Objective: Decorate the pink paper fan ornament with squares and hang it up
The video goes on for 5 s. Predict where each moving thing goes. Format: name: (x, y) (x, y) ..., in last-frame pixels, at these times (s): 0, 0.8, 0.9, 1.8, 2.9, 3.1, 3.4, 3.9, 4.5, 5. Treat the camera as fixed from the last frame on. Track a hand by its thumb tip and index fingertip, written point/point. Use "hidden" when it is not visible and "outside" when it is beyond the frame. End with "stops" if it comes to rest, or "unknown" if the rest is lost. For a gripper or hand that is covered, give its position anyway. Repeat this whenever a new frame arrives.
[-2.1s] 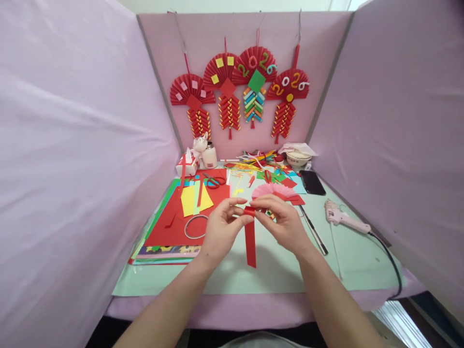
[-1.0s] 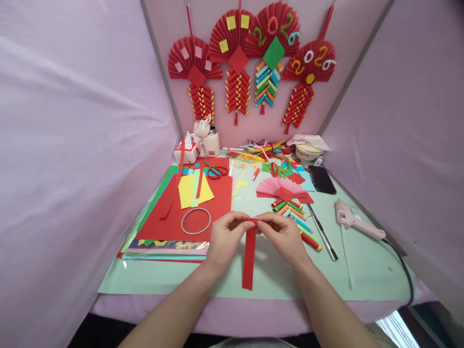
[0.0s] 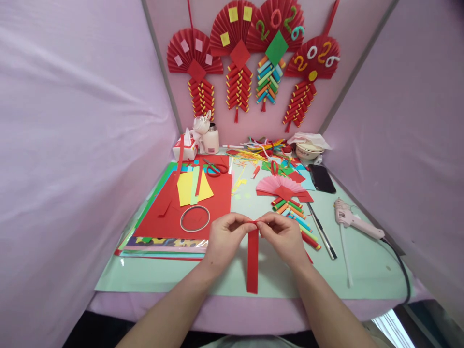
long red paper strip: (252, 257) (257, 255) (255, 255) (250, 260) (249, 250) (250, 248) (244, 244) (248, 224) (246, 240) (245, 242)
black and silver craft knife: (323, 232) (323, 232) (323, 232) (323, 232) (323, 232) (323, 232) (323, 232) (326, 226) (287, 270) (274, 267)
left hand: (254, 225)/(252, 225) (254, 220)/(253, 222) (254, 221)/(253, 223) (251, 223)/(251, 225) (255, 221)/(251, 223) (255, 220)/(252, 221) (258, 221)/(256, 225) (272, 236)/(272, 241) (244, 268)/(251, 271) (246, 283)/(257, 276)
right hand: (259, 223)/(257, 228) (261, 221)/(257, 222) (260, 222)/(259, 222) (264, 226)/(260, 227) (256, 221)/(257, 220) (257, 219)/(258, 218) (297, 218)/(291, 213) (334, 236)/(330, 235) (308, 288)/(290, 265) (297, 277)/(277, 264)

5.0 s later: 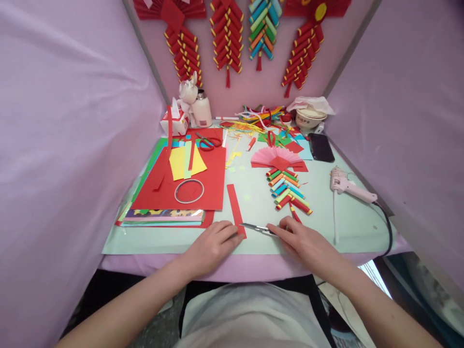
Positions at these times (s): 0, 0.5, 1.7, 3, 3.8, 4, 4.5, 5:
long red paper strip: (236, 210) (238, 210) (243, 200) (243, 206) (242, 205) (241, 204) (239, 204) (238, 201)
black and silver craft knife: (264, 230) (266, 230) (266, 235) (261, 241) (326, 194) (323, 193) (321, 209) (321, 209)
small red paper square: hidden hidden hidden hidden hidden hidden (213, 201) (198, 197)
left hand: (236, 243)/(247, 238) (235, 250)/(245, 236) (249, 227)/(248, 230) (248, 226)/(243, 217) (243, 229)/(242, 225) (241, 230)/(239, 222) (218, 204)/(214, 197) (202, 199)/(197, 192)
right hand: (285, 237)/(267, 228) (289, 237)/(269, 228) (285, 240)/(265, 231) (281, 248)/(260, 239) (330, 208)/(329, 192) (328, 201)/(330, 190) (240, 241)/(235, 215) (274, 212)/(263, 203)

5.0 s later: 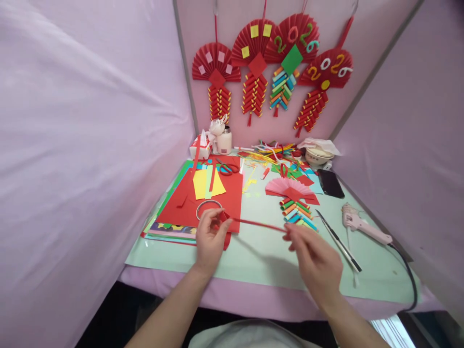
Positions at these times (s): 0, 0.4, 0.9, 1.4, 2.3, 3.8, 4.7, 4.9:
long red paper strip: (260, 224) (209, 176) (206, 178) stops
black and silver craft knife: (339, 242) (339, 242) (325, 217) (334, 232) (297, 250) (288, 262) (284, 269) (285, 274)
small red paper square: (224, 217) (220, 217) (242, 229) (260, 239) (263, 236) (264, 250) stops
left hand: (228, 219)/(224, 212) (226, 218)/(220, 210) (248, 235)/(245, 224) (262, 242)/(262, 232) (263, 237)/(272, 231) (262, 247)/(269, 256) (258, 251)/(265, 256) (258, 250)/(265, 255)
right hand: (296, 239)/(287, 228) (215, 188)/(210, 177) (321, 217)/(318, 210) (339, 239)/(338, 239) (315, 261)/(304, 248) (307, 274)/(289, 258) (308, 284)/(284, 264) (310, 288)/(285, 269)

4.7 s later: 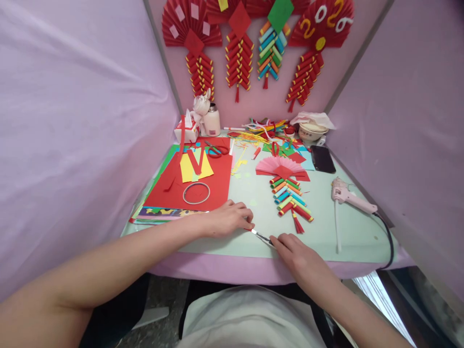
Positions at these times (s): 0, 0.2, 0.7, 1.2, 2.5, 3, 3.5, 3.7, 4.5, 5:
black and silver craft knife: (270, 243) (270, 247) (263, 255) (324, 202) (306, 201) (306, 201) (306, 201) (306, 201) (306, 201) hidden
small red paper square: (250, 228) (251, 228) (250, 228) (250, 226) hidden (240, 193) (240, 193) (240, 193) (240, 193) hidden
small yellow paper square: hidden hidden hidden hidden hidden hidden hidden (244, 158) (237, 178) (239, 181)
left hand: (244, 228)/(251, 232) (244, 227)/(251, 231) (244, 229)/(251, 232) (249, 226)/(249, 228) (236, 194)/(242, 191) (236, 190)/(242, 185) (234, 186)/(239, 187) (234, 185)/(238, 192) (239, 177)/(238, 182) (240, 179)/(239, 185)
right hand: (292, 254)/(270, 238) (293, 257)/(270, 242) (284, 264)/(264, 255) (325, 210)/(326, 201) (249, 161)/(245, 160) unknown

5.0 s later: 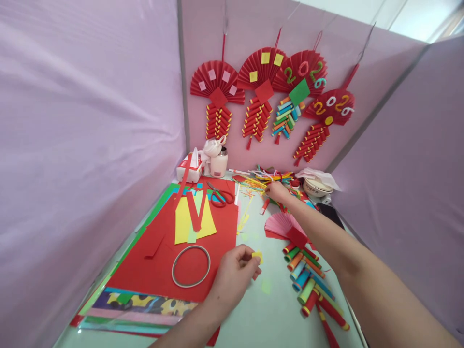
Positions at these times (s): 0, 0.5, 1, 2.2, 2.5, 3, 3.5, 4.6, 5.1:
small yellow paper square: (257, 257) (259, 259) (259, 260) (260, 262) (260, 262) (261, 263) (260, 262) (236, 236) (239, 239)
left hand: (260, 256)/(256, 263) (260, 259)/(257, 266) (261, 261)/(258, 267) (262, 262)/(260, 270) (262, 262)/(260, 270) (262, 263)/(260, 270) (261, 262)/(260, 269) (241, 234)/(235, 235) (242, 235)/(236, 235)

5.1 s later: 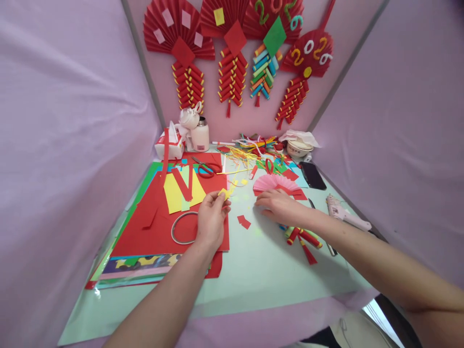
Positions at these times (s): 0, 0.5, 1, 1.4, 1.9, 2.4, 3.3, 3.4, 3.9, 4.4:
small red paper square: (241, 219) hidden hidden hidden (250, 225) (244, 217) stops
small yellow paper square: (225, 194) (252, 226) (247, 224) (242, 221) (247, 241) stops
left hand: (227, 192)/(223, 195) (250, 222)/(254, 224) (241, 221)/(249, 219) (239, 217)/(244, 212) (244, 232)/(248, 236) (243, 236)/(248, 237) (233, 213)/(237, 210) (235, 215)/(239, 212) (239, 218)/(241, 219) (235, 213)/(240, 204)
right hand: (264, 210)/(256, 208) (254, 191)/(251, 191) (250, 198)/(245, 191) (264, 219)/(258, 218) (274, 230)/(263, 228) (264, 208)/(258, 204) (253, 224)/(254, 222) (248, 225)/(251, 223) (251, 223)/(250, 222) (258, 224)/(250, 227)

